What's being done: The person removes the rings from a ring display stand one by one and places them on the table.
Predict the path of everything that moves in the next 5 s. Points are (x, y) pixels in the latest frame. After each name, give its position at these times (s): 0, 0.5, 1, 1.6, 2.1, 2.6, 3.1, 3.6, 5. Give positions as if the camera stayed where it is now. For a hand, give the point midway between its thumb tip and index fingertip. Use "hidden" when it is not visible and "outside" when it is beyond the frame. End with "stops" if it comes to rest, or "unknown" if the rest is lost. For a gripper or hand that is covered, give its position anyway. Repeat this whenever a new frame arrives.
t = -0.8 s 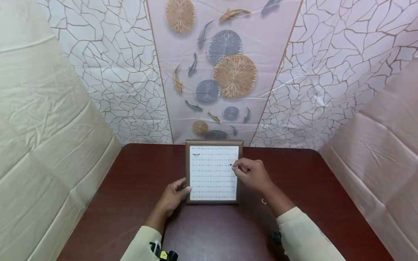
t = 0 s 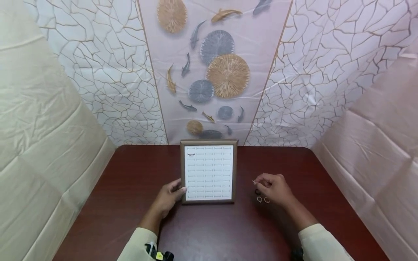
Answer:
thin copper-colored ring: (254, 182) (267, 204) (268, 207) stops
dark decorated metal ring: (191, 154) (191, 154) (191, 154) (191, 154) (191, 154) (191, 154) (191, 154) (191, 154) (200, 160)
right hand: (258, 183) (270, 204) (272, 209) (271, 205) (252, 188) (225, 173) (205, 162) (195, 156) (203, 160)

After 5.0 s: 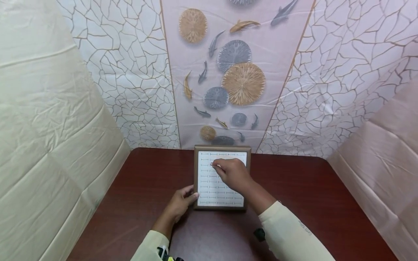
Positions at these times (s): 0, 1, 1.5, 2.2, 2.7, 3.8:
dark decorated metal ring: (212, 165) (253, 173) (267, 182) (277, 207) (275, 214) (273, 216)
right hand: (216, 165) (258, 176) (272, 185) (281, 206) (278, 213) (278, 215)

